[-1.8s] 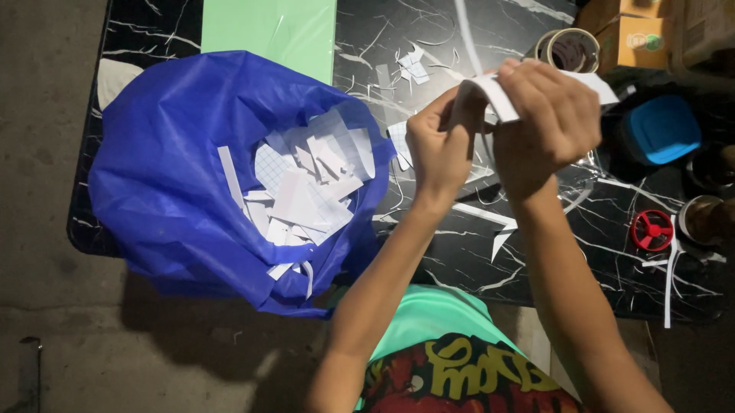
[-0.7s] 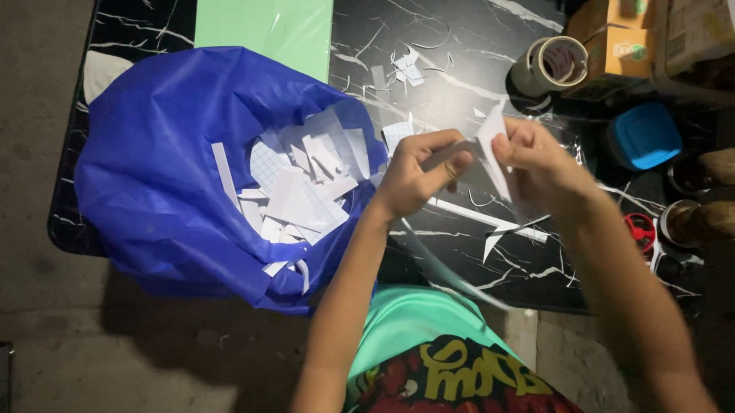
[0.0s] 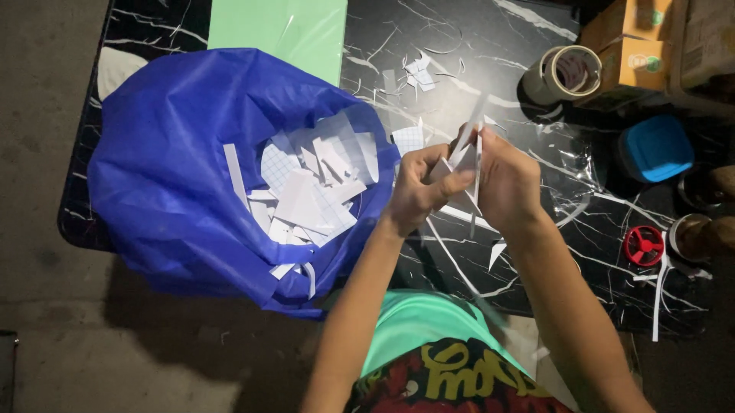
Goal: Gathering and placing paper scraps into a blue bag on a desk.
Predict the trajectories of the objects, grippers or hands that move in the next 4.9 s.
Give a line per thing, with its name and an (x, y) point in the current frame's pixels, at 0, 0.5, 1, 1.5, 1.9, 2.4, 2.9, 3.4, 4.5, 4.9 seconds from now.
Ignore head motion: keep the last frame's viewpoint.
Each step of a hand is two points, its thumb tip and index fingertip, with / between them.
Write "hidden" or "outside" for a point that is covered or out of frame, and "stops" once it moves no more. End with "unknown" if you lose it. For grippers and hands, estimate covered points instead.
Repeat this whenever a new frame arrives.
large white paper offcut: (464, 166) (461, 193) (458, 172) (448, 167) (421, 211) (362, 218) (430, 178) (474, 128) (519, 157) (610, 151)
left hand: (467, 177)/(461, 178) (452, 211)/(435, 209) (459, 191)/(450, 188) (447, 182)/(439, 184) (337, 194)/(360, 177) (230, 188)/(275, 186) (224, 166)/(267, 205) (392, 145)/(402, 150) (201, 143)/(211, 119) (162, 143)/(169, 127)
right hand: (491, 133)/(462, 148) (488, 161)/(462, 171) (468, 175)/(449, 155) (474, 164)/(462, 198) (575, 99)/(534, 104) (358, 177)/(354, 127) (440, 187)/(428, 174) (473, 129)/(465, 132) (515, 156)/(513, 152) (638, 131)/(634, 141)

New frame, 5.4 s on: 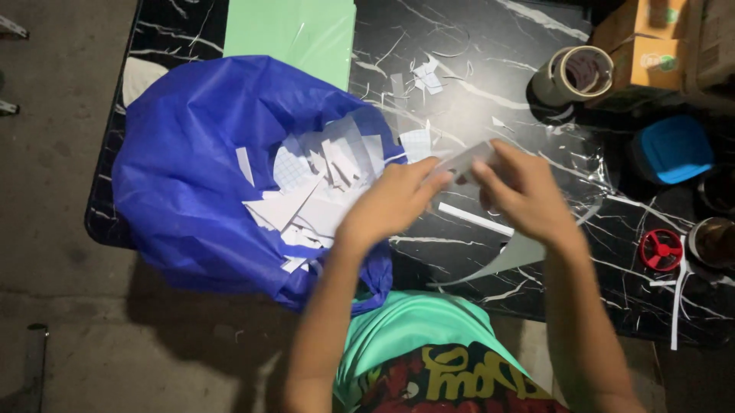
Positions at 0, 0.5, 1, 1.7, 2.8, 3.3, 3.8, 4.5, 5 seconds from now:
large white paper offcut: (473, 166) (439, 147) (519, 181) (434, 225) (311, 262) (324, 229) (334, 192) (342, 184) (319, 189)
left hand: (454, 182)/(452, 159) (399, 155)/(413, 176) (343, 178)/(286, 132) (457, 179)/(454, 186) (290, 206)/(333, 178) (287, 179)/(307, 173) (339, 191)/(340, 188) (350, 192)/(339, 179) (320, 191)/(308, 184)
right hand: (476, 168)/(477, 172) (454, 145)/(449, 140) (551, 103)/(532, 103) (442, 175)/(436, 165) (361, 175)/(357, 157) (369, 240)/(332, 230) (342, 216)/(356, 223) (354, 196)/(353, 191) (336, 190)/(345, 183)

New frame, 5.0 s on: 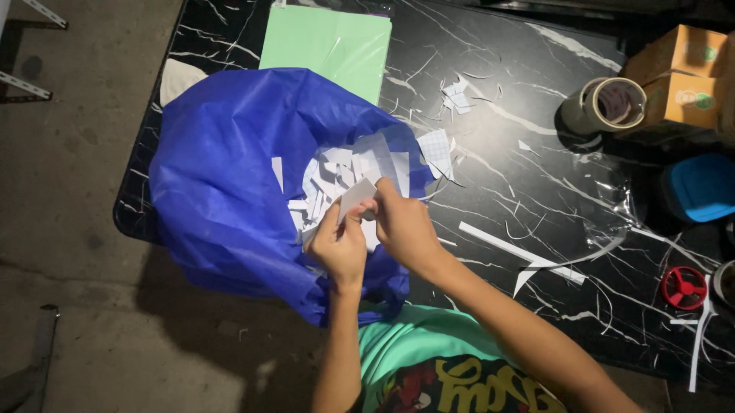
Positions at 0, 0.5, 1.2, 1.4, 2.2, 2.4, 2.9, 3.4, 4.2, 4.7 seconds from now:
large white paper offcut: (355, 200) (356, 200) (322, 212) (346, 213) (362, 214) (351, 211) (339, 208) (332, 209) (347, 200) (340, 215)
left hand: (356, 201)/(345, 194) (345, 201)/(355, 193) (294, 211)/(314, 201) (346, 212)/(351, 213) (349, 211)/(366, 201) (342, 214)/(359, 210) (324, 213)/(341, 201) (335, 218)/(329, 207) (337, 190)/(351, 195) (315, 198)/(351, 207)
right hand: (370, 202)/(380, 196) (373, 215)/(398, 213) (359, 238)/(365, 231) (351, 247)/(352, 236) (358, 215)/(373, 218) (354, 218)/(369, 225) (370, 179)/(360, 204) (344, 220)/(352, 210) (355, 188)/(363, 199) (341, 193)/(345, 219)

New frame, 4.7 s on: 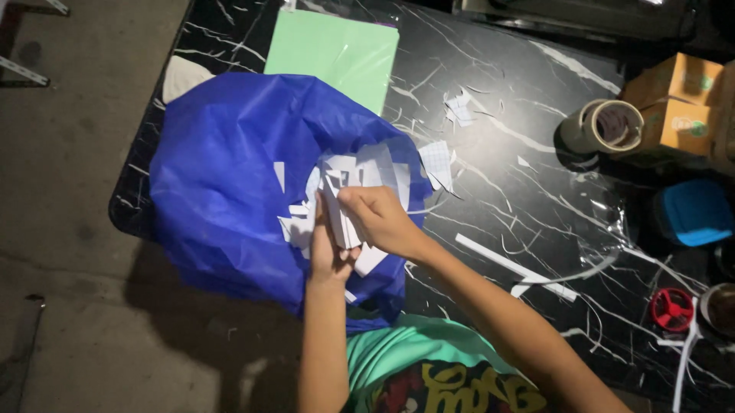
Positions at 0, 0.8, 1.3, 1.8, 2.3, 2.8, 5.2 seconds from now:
blue fabric bag: (285, 198) (285, 198) (285, 198) (285, 198) (285, 198) (346, 235) (583, 222)
large white paper offcut: (340, 216) (317, 208) (330, 193) (330, 193) (330, 193) hidden hidden
straight white paper strip: (516, 267) (516, 267) (516, 267) (477, 252) (486, 256) (466, 233) hidden
clear plastic film scrap: (599, 220) (599, 220) (599, 220) (554, 241) (557, 236) (457, 222) hidden
left hand: (316, 198)/(352, 208) (311, 209)/(285, 189) (305, 311)/(281, 262) (293, 289)/(260, 257) (321, 288)/(265, 297) (344, 365)/(321, 310) (354, 52)/(424, 80)
right hand: (345, 194)/(346, 219) (349, 212)/(349, 193) (469, 255)/(496, 205) (488, 274)/(501, 253) (521, 251)/(554, 219) (488, 248)/(488, 237) unknown

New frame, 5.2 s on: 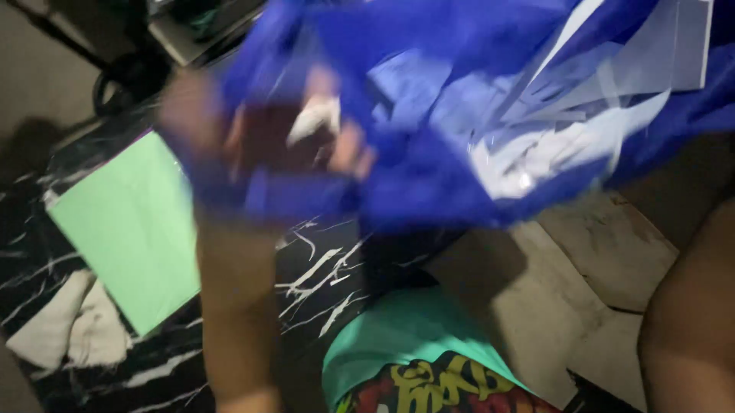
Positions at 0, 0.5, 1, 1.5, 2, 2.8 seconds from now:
blue fabric bag: (482, 109) (584, 104) (489, 132) (525, 123) (506, 126) (549, 113)
forked white paper strip: hidden hidden (583, 126) (594, 118) (608, 107) hidden
left hand: (209, 141)/(285, 114) outside/(539, 36) outside (501, 49)/(491, 33) (437, 52)/(426, 89) (466, 17)/(468, 88)

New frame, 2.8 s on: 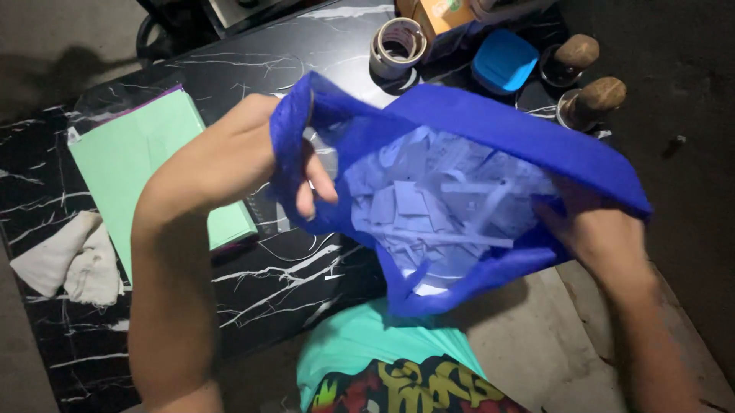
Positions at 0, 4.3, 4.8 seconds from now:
grid-printed paper scrap: hidden (206, 166) (233, 116)
right hand: (537, 209)/(548, 164) (231, 178)/(228, 142) (251, 117)/(248, 97)

